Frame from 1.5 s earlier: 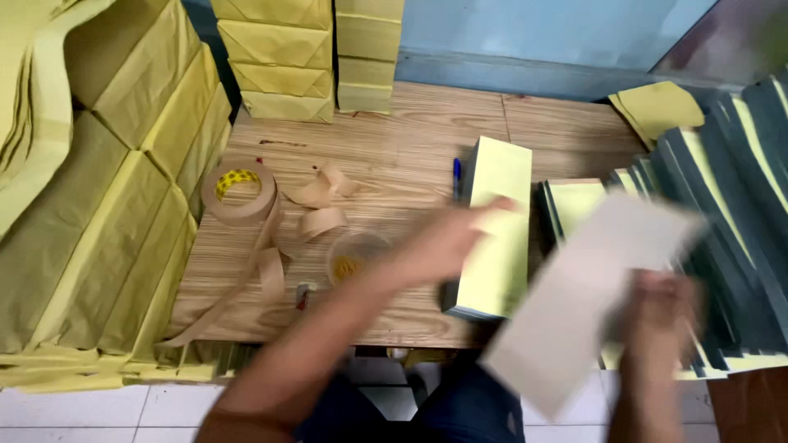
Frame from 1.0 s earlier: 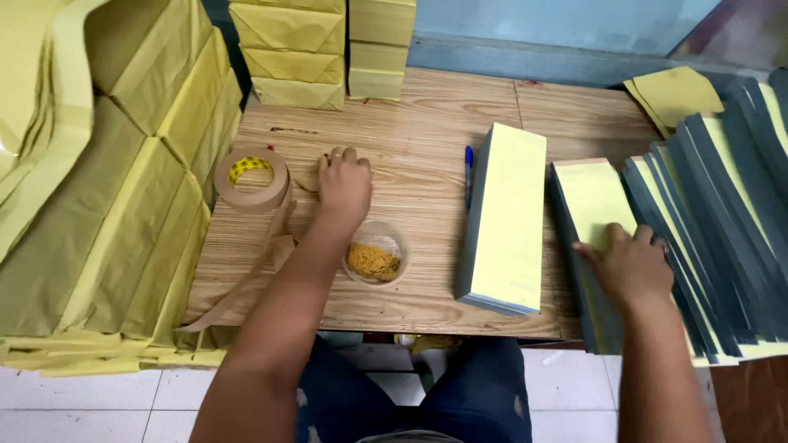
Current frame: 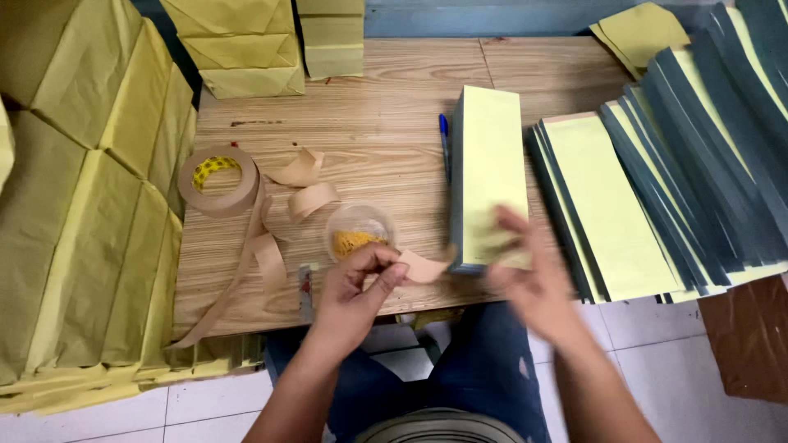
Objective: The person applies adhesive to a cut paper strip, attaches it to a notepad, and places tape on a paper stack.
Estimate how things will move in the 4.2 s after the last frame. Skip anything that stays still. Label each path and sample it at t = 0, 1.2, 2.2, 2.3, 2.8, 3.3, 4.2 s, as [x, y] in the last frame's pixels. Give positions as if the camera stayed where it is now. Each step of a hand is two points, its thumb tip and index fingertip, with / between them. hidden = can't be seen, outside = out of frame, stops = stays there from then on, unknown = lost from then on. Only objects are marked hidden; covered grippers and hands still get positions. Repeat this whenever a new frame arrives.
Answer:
short brown paper tape strip: [422, 265] [365, 214] [345, 263] [342, 269] [421, 288] [511, 284] [505, 265]
left hand: [403, 264]/[401, 263] [378, 261]/[367, 225] [338, 266]/[337, 274] [337, 273]/[337, 279] [399, 306]/[404, 304] [479, 273]/[470, 285] [474, 259]/[464, 278]
right hand: [500, 260]/[506, 213] [385, 196]/[382, 183] [354, 269]/[340, 249] [352, 269]/[339, 257] [445, 309]/[440, 287] [538, 290]/[535, 298] [534, 265]/[546, 289]

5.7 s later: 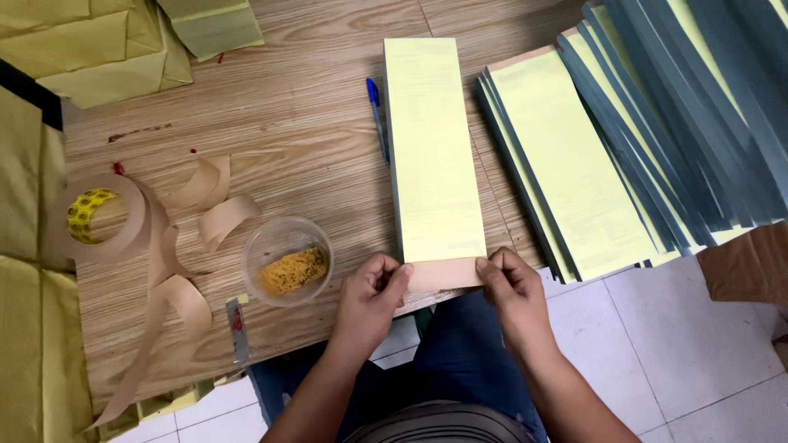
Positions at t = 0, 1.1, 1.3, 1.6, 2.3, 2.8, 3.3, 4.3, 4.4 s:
yellow notepad with cardboard back: [433, 150] [434, 157] [433, 155] [433, 149] [447, 163] [448, 146] [400, 299] [399, 229] [399, 231]
short brown paper tape strip: [443, 273] [448, 274] [446, 274] [465, 271] hidden hidden hidden hidden hidden
left hand: [408, 267]/[407, 283] [430, 262]/[400, 279] [403, 261]/[402, 277] [455, 284]/[442, 270] [475, 310]/[466, 283] [462, 270]/[462, 252] [431, 274]/[464, 213] [408, 111]/[408, 109] [407, 108]/[405, 109]
right hand: [480, 260]/[488, 284] [459, 259]/[508, 227] [490, 255]/[519, 221] [503, 287]/[496, 249] [486, 291]/[479, 274] [496, 264]/[492, 253] unknown

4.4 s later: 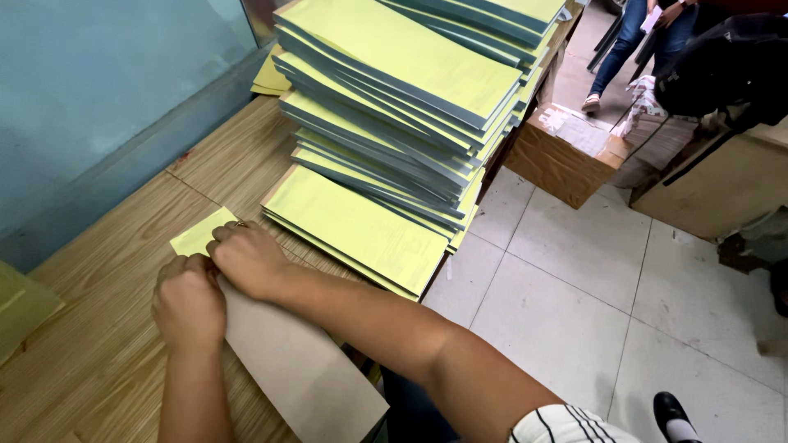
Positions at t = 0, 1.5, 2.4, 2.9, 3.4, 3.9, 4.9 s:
yellow notepad with cardboard back: [289, 353] [292, 362] [290, 361] [292, 347] [281, 355] [303, 354] [341, 229]
short brown paper tape strip: hidden hidden hidden [225, 257] [210, 270] [226, 264] [269, 186]
left hand: [205, 271]/[205, 272] [213, 288]/[213, 269] [219, 288]/[204, 259] [217, 289]/[174, 275] [267, 376]/[228, 361] [252, 288]/[212, 272] unknown
right hand: [216, 267]/[219, 260] [222, 265]/[228, 265] [230, 275]/[232, 256] [260, 307]/[265, 271] [353, 357]/[347, 356] [345, 362]/[355, 362] [366, 273]/[352, 245]

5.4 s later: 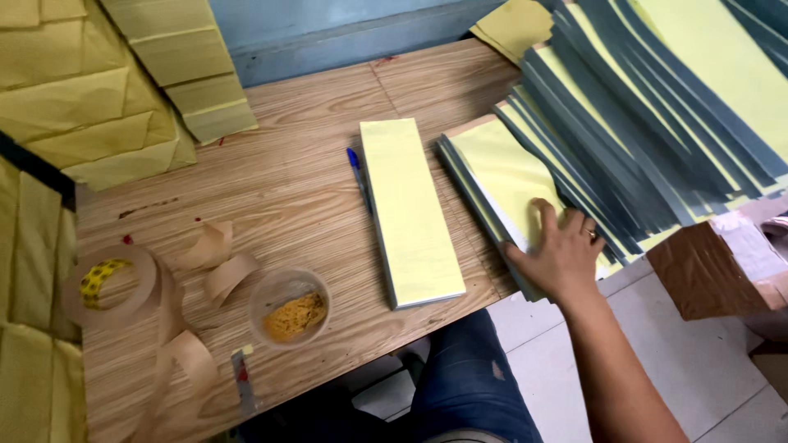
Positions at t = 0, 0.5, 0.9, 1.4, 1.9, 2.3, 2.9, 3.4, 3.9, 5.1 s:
short brown paper tape strip: [230, 276] [230, 276] [230, 276] [226, 262] [242, 254] [303, 319] [316, 290] [311, 308] [289, 341] [420, 406]
left hand: [322, 358]/[312, 340] outside/[195, 435] [193, 306]/[185, 280] [216, 285]/[198, 256] [222, 296]/[198, 258] [244, 372]/[249, 340] [341, 360]/[309, 303] [296, 328]/[277, 343] [271, 348]/[267, 366] [383, 399]/[377, 398]
right hand: [502, 248]/[539, 206] [488, 255]/[537, 189] [278, 321]/[277, 298] [335, 319]/[335, 301] [241, 245]/[239, 227] [295, 299]/[292, 282] [319, 274]/[321, 265] [315, 298]/[324, 270] [300, 359]/[272, 339] [418, 270]/[449, 213]

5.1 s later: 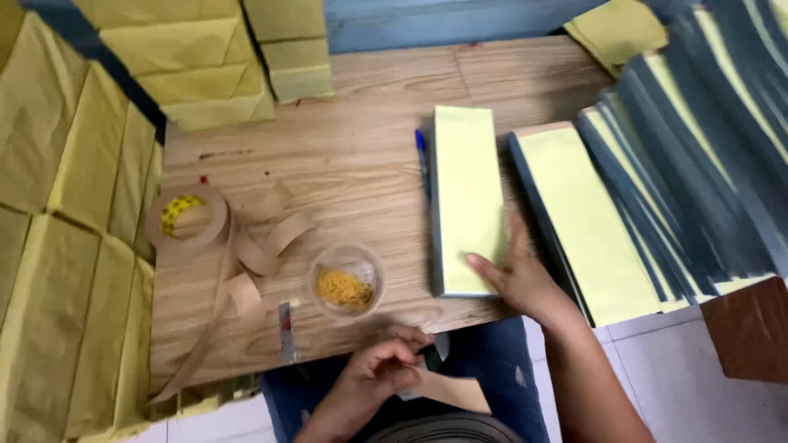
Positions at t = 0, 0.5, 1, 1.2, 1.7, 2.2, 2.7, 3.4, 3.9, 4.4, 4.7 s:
yellow notepad with cardboard back: [472, 199] [409, 159] [401, 154] [415, 163] [413, 222] stops
stack of yellow notepads: [469, 203] [410, 164] [403, 162] [414, 171] [408, 227] stops
short brown paper tape strip: [448, 390] [462, 419] [416, 417] [408, 408] [440, 369] [452, 350] [452, 335] [452, 330] [451, 330] [455, 329] [458, 326]
blue ballpoint pen: [422, 162] [410, 147] [399, 133] [395, 127] [426, 119] stops
left hand: [418, 374]/[412, 372] [429, 392]/[423, 392] [382, 403]/[378, 400] [376, 398]/[367, 401] [406, 365]/[400, 369] [422, 356]/[414, 370] [422, 342]/[417, 364] [419, 336]/[412, 359] [418, 337]/[410, 352] [429, 323]/[413, 350] [417, 345]/[405, 362]
right hand: [471, 259]/[513, 208] [422, 182]/[446, 155] [420, 88]/[439, 91] [422, 110]/[449, 118] [452, 239]/[457, 211] [503, 342]/[488, 341] [481, 315]/[492, 333] [481, 310]/[493, 329] [480, 309]/[496, 318] [477, 307]/[497, 281] [518, 296]/[515, 287]

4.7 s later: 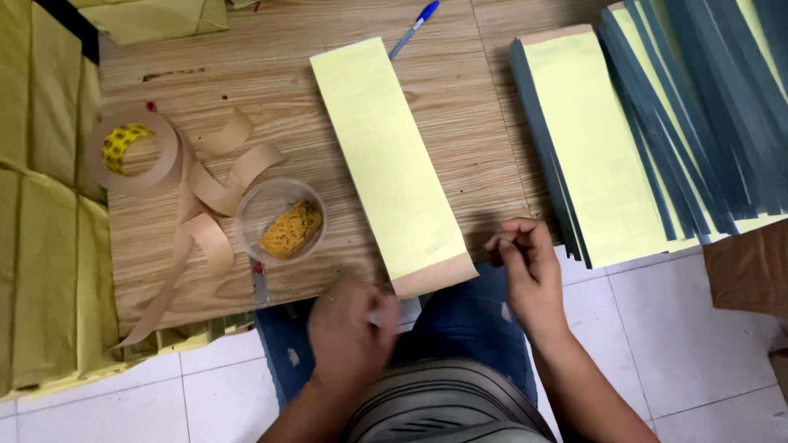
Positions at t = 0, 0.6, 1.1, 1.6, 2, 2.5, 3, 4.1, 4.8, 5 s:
yellow notepad with cardboard back: [389, 160] [391, 164] [384, 159] [498, 245] [451, 266] [419, 223] [427, 235] [430, 237] [608, 129] [600, 131]
short brown paper tape strip: [435, 276] [451, 286] [439, 242] [422, 181] [404, 113] [368, 103] hidden [388, 121] [591, 24] [582, 20]
left hand: [389, 296]/[375, 314] [438, 304]/[443, 290] [414, 271]/[425, 264] [492, 375]/[509, 356] [390, 151]/[390, 126] [354, 117]/[363, 110] [363, 111]/[365, 117] [386, 153]/[373, 126] [314, 247]/[287, 222] [307, 264]/[261, 232]
right hand: [507, 241]/[504, 230] [454, 308]/[449, 284] [441, 278]/[438, 267] [590, 275]/[545, 259] [456, 123]/[446, 98] [379, 112]/[384, 99] [383, 124]/[386, 114] [455, 287]/[450, 259] [618, 200]/[610, 185] [561, 219]/[627, 190]

